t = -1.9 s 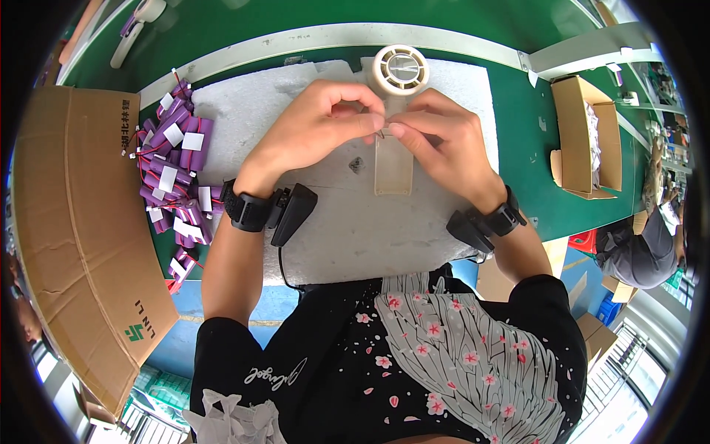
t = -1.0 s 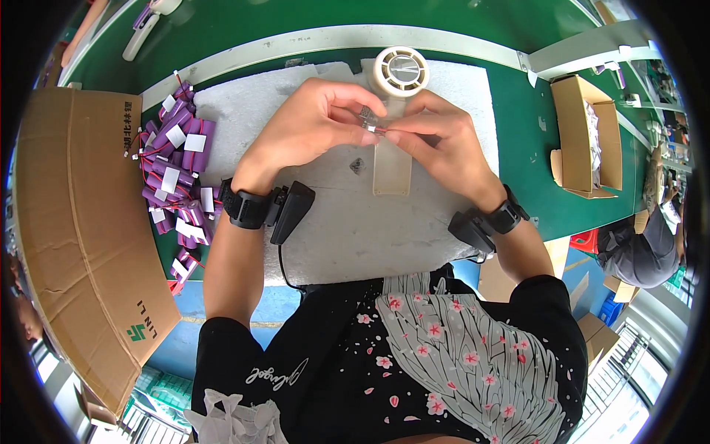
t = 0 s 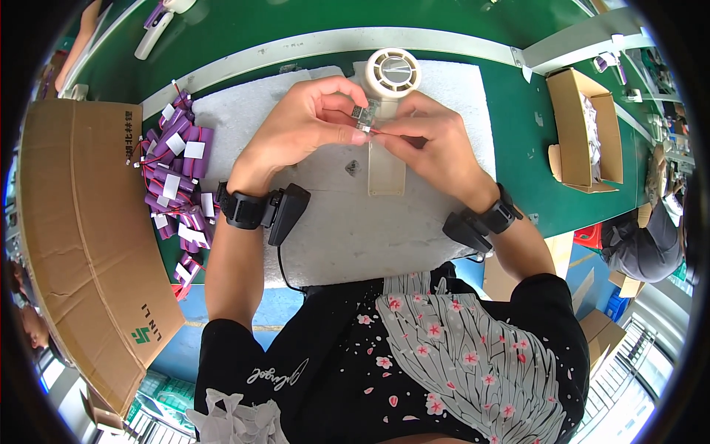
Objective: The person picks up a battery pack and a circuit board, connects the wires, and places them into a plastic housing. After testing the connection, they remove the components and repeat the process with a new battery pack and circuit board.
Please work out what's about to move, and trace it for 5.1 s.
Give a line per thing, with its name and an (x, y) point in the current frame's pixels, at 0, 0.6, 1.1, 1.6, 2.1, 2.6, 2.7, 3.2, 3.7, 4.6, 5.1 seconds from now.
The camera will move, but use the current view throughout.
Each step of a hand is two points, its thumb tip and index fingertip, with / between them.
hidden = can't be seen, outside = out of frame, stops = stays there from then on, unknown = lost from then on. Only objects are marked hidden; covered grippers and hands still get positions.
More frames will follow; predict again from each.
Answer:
small green circuit board: (363, 117) (364, 116) (367, 116) (372, 112) (380, 116) (388, 115) (389, 115) (391, 113) (393, 115) (390, 115) (387, 119)
left hand: (363, 138)/(367, 110) (361, 136)/(366, 110) (367, 136)/(369, 108) (367, 133)/(376, 106) (367, 132)/(387, 104) (367, 127)/(384, 101) (364, 128)/(381, 103) (364, 127)/(379, 107) (368, 128)/(380, 110) (378, 135)/(381, 109) (376, 137)/(381, 112)
right hand: (384, 141)/(379, 129) (389, 140)/(385, 133) (391, 140)/(386, 132) (390, 141)/(385, 131) (385, 140)/(385, 128) (387, 129)/(395, 101) (387, 129)/(394, 101) (388, 128)/(394, 103) (387, 127)/(391, 100) (391, 125)/(398, 107) (394, 128)/(397, 114)

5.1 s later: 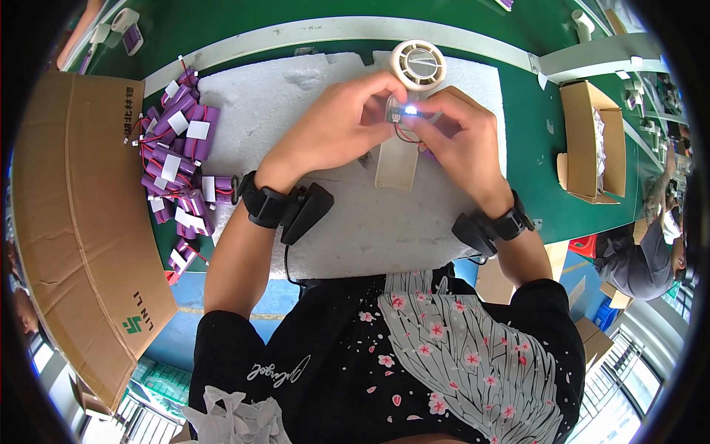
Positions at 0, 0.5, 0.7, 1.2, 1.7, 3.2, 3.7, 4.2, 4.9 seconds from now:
purple battery pack: (440, 132) (439, 132) (439, 130) (445, 128) (444, 149) (402, 155) (405, 150) (406, 148) (406, 142)
left hand: (391, 129)/(397, 104) (384, 127)/(393, 107) (386, 124)/(397, 105) (391, 130)/(410, 114) (389, 120)/(412, 102) (396, 110)/(408, 98) (393, 114)/(406, 97) (397, 131)/(407, 101) (396, 130)/(403, 98)
right hand: (410, 121)/(414, 107) (412, 119)/(413, 105) (412, 118)/(412, 103) (420, 117)/(425, 111) (437, 166)/(431, 131) (418, 183)/(410, 130) (420, 178)/(422, 142) (422, 174)/(430, 143) (416, 168)/(412, 116)

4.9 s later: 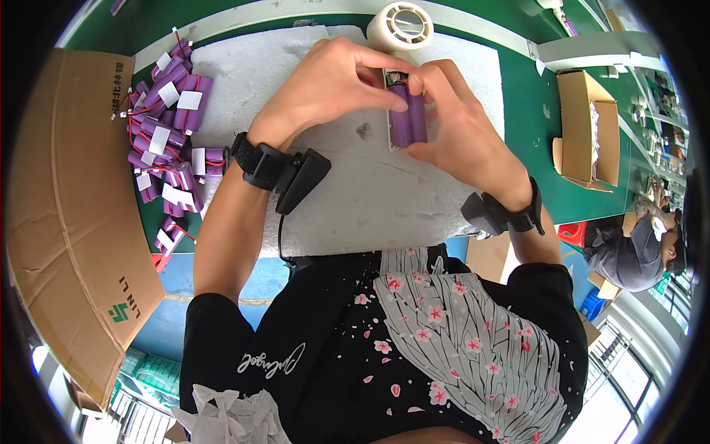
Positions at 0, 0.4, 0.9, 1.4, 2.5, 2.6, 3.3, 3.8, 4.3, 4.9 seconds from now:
white handheld fan housing: (404, 77) (401, 73) (403, 79) outside outside stops
small green circuit board: (398, 78) (395, 84) (402, 85) outside hidden hidden hidden hidden hidden hidden
purple battery pack: (408, 115) (405, 113) (406, 127) outside outside stops
white handheld fan housing: hidden hidden hidden hidden hidden hidden hidden (607, 108) (403, 88) (406, 89)
left hand: (395, 106)/(403, 75) (397, 109)/(406, 80) (392, 112)/(406, 78) (379, 61)/(376, 22) (340, 52)/(344, 47) (346, 44)/(350, 41) (336, 32)/(336, 19) (223, 127)/(206, 104) (203, 119)/(206, 95) (410, 111)/(429, 76)
right hand: (414, 145)/(413, 92) (402, 136)/(402, 83) (408, 122)/(409, 97) (410, 33)/outside (585, 1)/outside (582, 5)/(578, 4) unknown

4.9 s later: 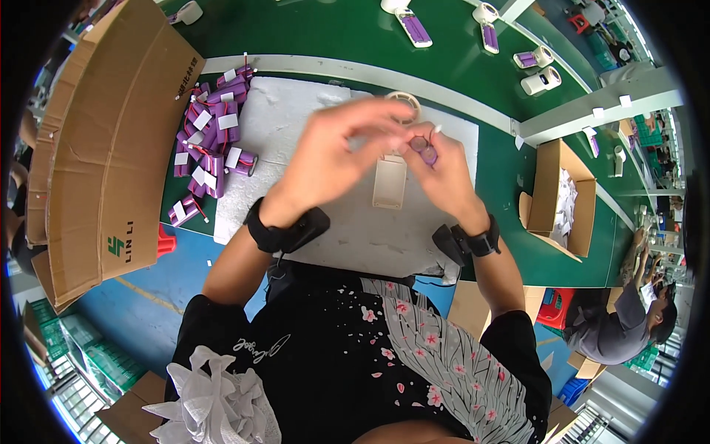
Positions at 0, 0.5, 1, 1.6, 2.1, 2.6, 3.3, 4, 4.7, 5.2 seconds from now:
small green circuit board: (372, 148) (374, 149) (378, 148) (375, 152) (381, 147) (380, 148) (387, 146) (382, 145) stops
purple battery pack: (424, 150) (418, 161) (416, 167) (412, 169) (413, 168) (413, 168) (420, 178) (430, 168) stops
left hand: (392, 153)/(407, 129) (384, 168)/(389, 146) (381, 161)/(383, 150) (366, 155)/(384, 148) (379, 157)/(393, 150) (382, 165)/(386, 157) (392, 162)/(394, 155) (390, 150)/(388, 152) (372, 161)/(391, 144) (373, 158)/(383, 137)
right hand: (395, 158)/(403, 139) (401, 154)/(407, 140) (398, 161)/(396, 151) (398, 163)/(397, 158) (398, 163)/(398, 158) (398, 162)/(399, 156) (394, 168)/(406, 175) (403, 154)/(402, 150) (398, 164)/(394, 159) (400, 162)/(398, 161)

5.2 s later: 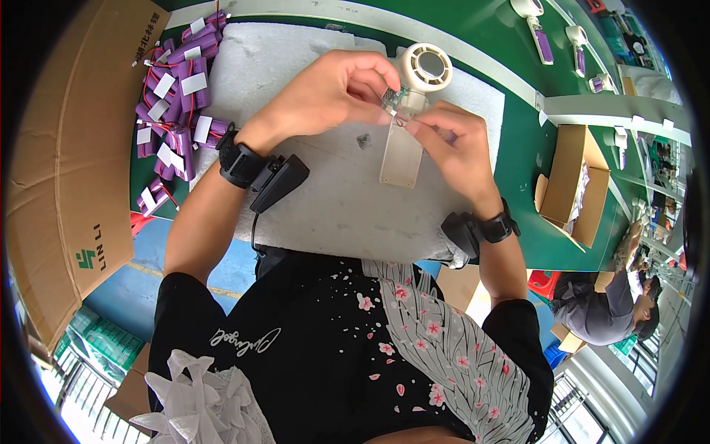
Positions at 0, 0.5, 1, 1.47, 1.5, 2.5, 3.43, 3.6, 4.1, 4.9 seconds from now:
small green circuit board: (393, 101) (396, 103) (405, 102) (410, 101) (410, 103) (415, 110) (414, 107) (413, 107) (415, 112) (411, 114)
left hand: (382, 122)/(396, 97) (384, 119)/(398, 96) (387, 119)/(414, 93) (387, 112)/(417, 89) (387, 112)/(416, 90) (385, 114)/(407, 103) (393, 125)/(407, 101) (395, 127)/(408, 100) (398, 132)/(408, 103) (394, 126)/(408, 104)
right hand: (413, 128)/(411, 126) (413, 128)/(412, 126) (411, 129)/(410, 128) (407, 119)/(425, 95) (406, 119)/(423, 96) (404, 120)/(417, 93) (409, 114)/(417, 96) (414, 115)/(419, 98) (427, 119)/(428, 105) (421, 122)/(422, 105)

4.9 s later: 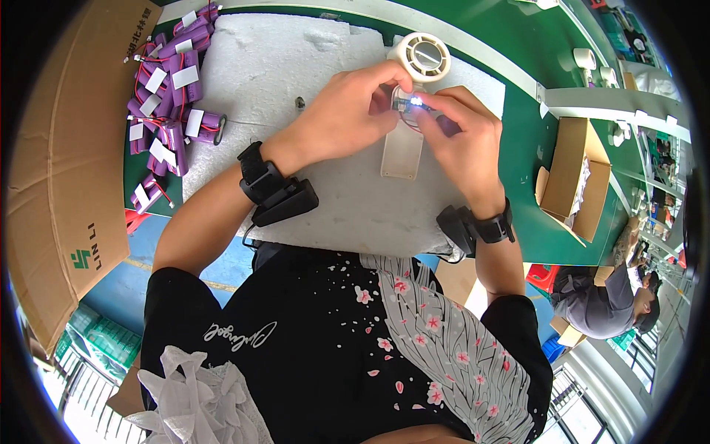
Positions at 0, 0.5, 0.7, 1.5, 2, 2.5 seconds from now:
white handheld fan housing: (409, 104) (408, 105) (409, 105) (396, 87) stops
small green circuit board: (408, 103) (404, 103) (405, 104) (395, 90) stops
purple battery pack: (448, 125) (444, 124) (447, 120) (441, 115) (432, 116) (434, 112)
left hand: (391, 116)/(405, 94) (386, 115)/(412, 98) (390, 114)/(422, 100) (381, 104)/(409, 86) stops
right hand: (419, 112)/(420, 95) (419, 111)/(419, 94) (420, 105)/(427, 94) (435, 129)/(429, 93) (449, 120)/(450, 110) (448, 123)/(450, 113)

